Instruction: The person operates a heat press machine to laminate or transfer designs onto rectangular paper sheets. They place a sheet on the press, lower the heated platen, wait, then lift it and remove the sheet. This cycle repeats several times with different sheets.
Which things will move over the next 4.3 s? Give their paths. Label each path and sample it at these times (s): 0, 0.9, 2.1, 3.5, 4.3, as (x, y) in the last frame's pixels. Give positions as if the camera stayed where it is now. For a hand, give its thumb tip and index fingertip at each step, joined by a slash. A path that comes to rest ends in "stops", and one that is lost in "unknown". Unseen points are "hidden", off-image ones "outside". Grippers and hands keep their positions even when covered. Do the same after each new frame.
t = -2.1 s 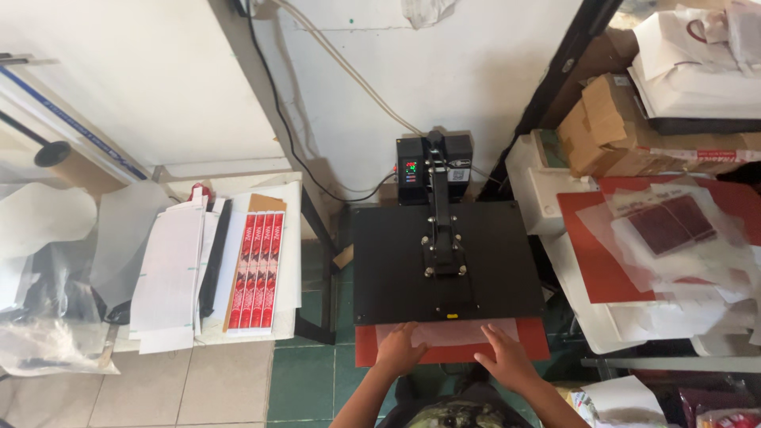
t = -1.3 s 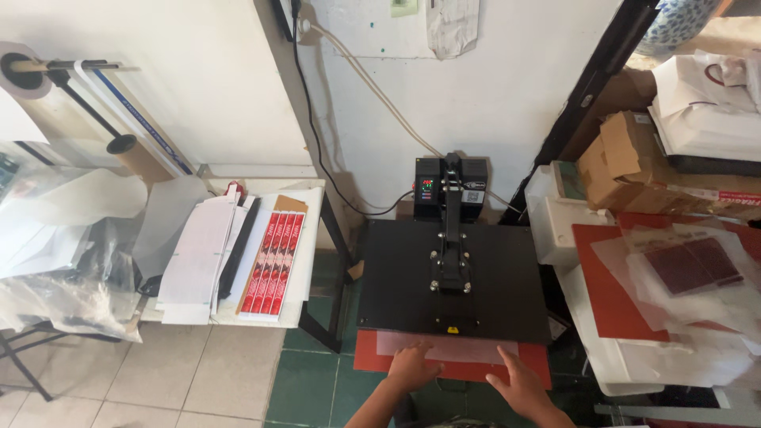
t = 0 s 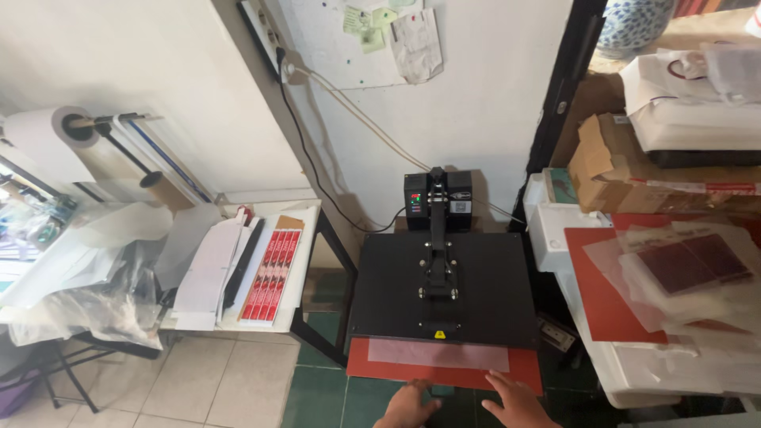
right hand: (480, 398)/(483, 372) (474, 401)/(478, 370) (475, 406)/(480, 376) (476, 413)/(482, 383) (475, 404)/(481, 375)

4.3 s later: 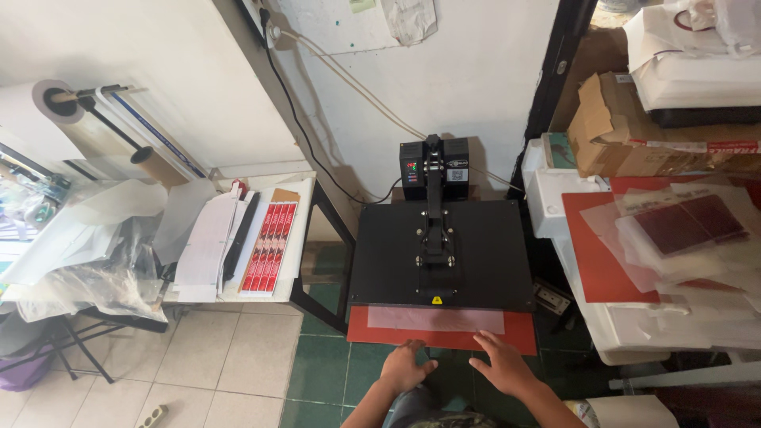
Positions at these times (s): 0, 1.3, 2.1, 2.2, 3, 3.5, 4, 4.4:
left hand: (434, 365)/(422, 343) (417, 352)/(406, 327) (408, 336)/(406, 318) (408, 338)/(405, 319) (432, 311)/(422, 291) (436, 316)/(425, 294) (429, 323)/(420, 303) (422, 319)/(412, 298)
right hand: (470, 361)/(477, 334) (454, 352)/(464, 321) (451, 355)/(468, 325) (448, 353)/(465, 323) (461, 317)/(467, 293) (467, 322)/(472, 297) (461, 329)/(465, 302) (454, 324)/(459, 299)

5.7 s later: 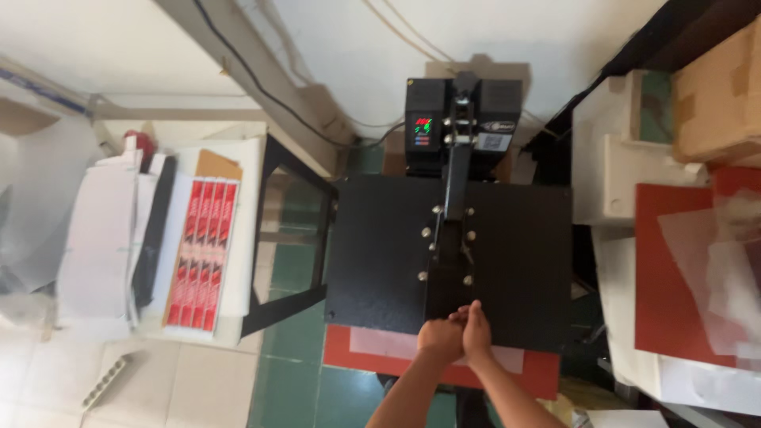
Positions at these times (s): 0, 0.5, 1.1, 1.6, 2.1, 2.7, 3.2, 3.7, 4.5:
black heat press top platen with lever handle: (449, 259) (447, 257) (446, 257) (451, 261) (453, 278) (459, 249) stops
red sliding press tray: (410, 354) (410, 354) (410, 354) (410, 354) (410, 354) (410, 354) (440, 328) (438, 331) (438, 363)
left hand: (460, 338)/(457, 332) (465, 340)/(459, 332) (471, 345)/(462, 329) (475, 328)/(473, 302) (531, 243)/(546, 189) (526, 368)/(525, 326) outside/(434, 401) outside/(442, 396) outside/(304, 419)
right hand: (476, 289)/(455, 301) (473, 280)/(458, 309) (477, 312)/(458, 330) (484, 287)/(472, 293) (513, 300)/(568, 223) (485, 403)/(498, 377) outside outside outside

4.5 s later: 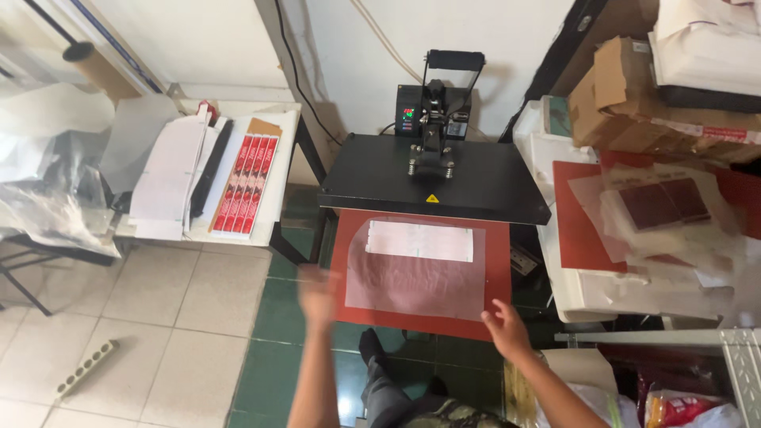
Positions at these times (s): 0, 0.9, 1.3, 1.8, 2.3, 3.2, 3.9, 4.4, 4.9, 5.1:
left hand: (332, 272)/(327, 270) (248, 303)/(224, 287) (573, 322)/(582, 302) (287, 270)/(264, 264) (532, 320)/(529, 306) (333, 359)/(324, 352) (344, 334)/(336, 324) (360, 329)/(355, 321) (372, 231)/(367, 232) (376, 225)/(366, 218)
right hand: (476, 305)/(490, 289) (484, 333)/(504, 322) (442, 356)/(448, 323) (476, 319)/(492, 304) (487, 276)/(497, 268) (335, 258)/(342, 238) (266, 319)/(259, 293) (502, 260)/(504, 254) (477, 298)/(477, 294) (428, 336)/(431, 325)

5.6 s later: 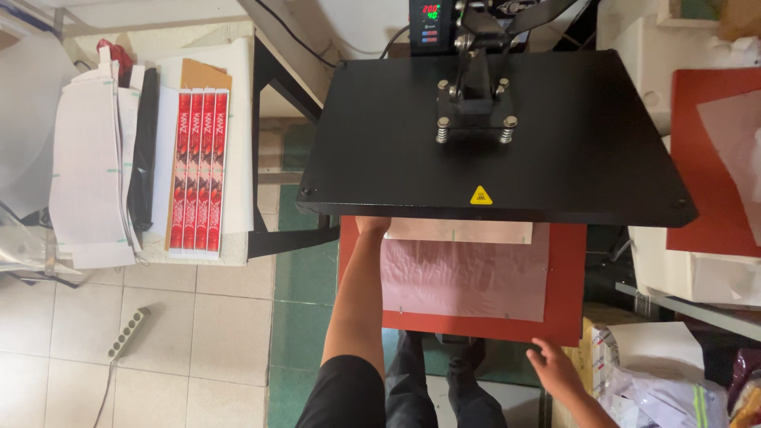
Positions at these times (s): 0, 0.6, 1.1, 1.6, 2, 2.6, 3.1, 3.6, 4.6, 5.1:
white-backed rectangular transfer sheet: (459, 231) (486, 238) (401, 373) (209, 420) (108, 313) (93, 160) stops
red-striped transfer sheet with white back: (199, 171) (199, 171) (199, 171) (199, 171) (199, 171) (199, 171) (199, 171) (195, 170) (135, 200) (86, 277)
left hand: (391, 192)/(380, 183) (421, 268)/(417, 270) (366, 370)/(366, 360) (132, 426)/(126, 399) outside outside (126, 235)/(134, 245) (192, 240)/(186, 234) (120, 262)/(114, 256) (77, 344)/(73, 334)
right hand: (521, 344)/(530, 328) (528, 344)/(534, 334) (488, 359)/(490, 337) outside/(230, 412) (105, 391)/(105, 385) (137, 242)/(144, 244) (179, 226)/(197, 231) (178, 229)/(190, 235) (115, 239)/(118, 251) (186, 314)/(170, 324)

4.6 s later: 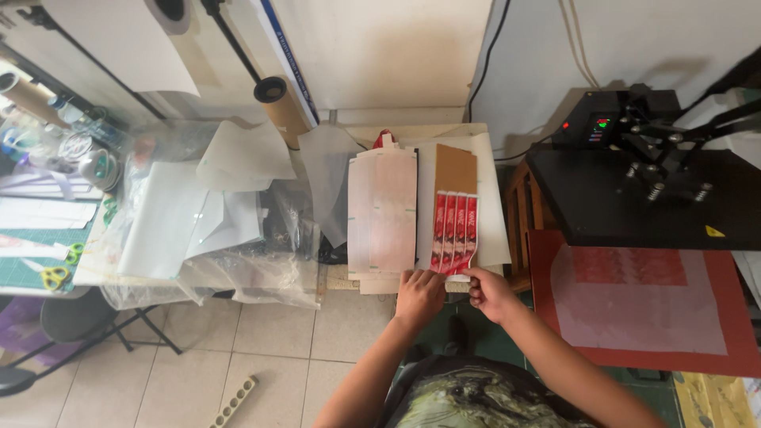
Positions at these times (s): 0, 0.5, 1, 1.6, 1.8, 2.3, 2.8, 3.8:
red-striped transfer sheet with white back: (454, 235) (491, 278) outside outside (721, 382) (694, 333) (670, 306) (674, 299)
left hand: (442, 283)/(442, 277) (513, 321)/(514, 312) (701, 427)/(701, 421) (688, 333)/(682, 327) (619, 334)/(613, 332) (604, 325)/(594, 326) (625, 335)/(606, 306) (633, 348)/(609, 320)
right hand: (462, 260)/(464, 269) (490, 328)/(479, 336) (593, 419)/(578, 419) outside outside/(758, 398) (739, 345)/(727, 346) (687, 337)/(692, 309) (685, 355)/(686, 323)

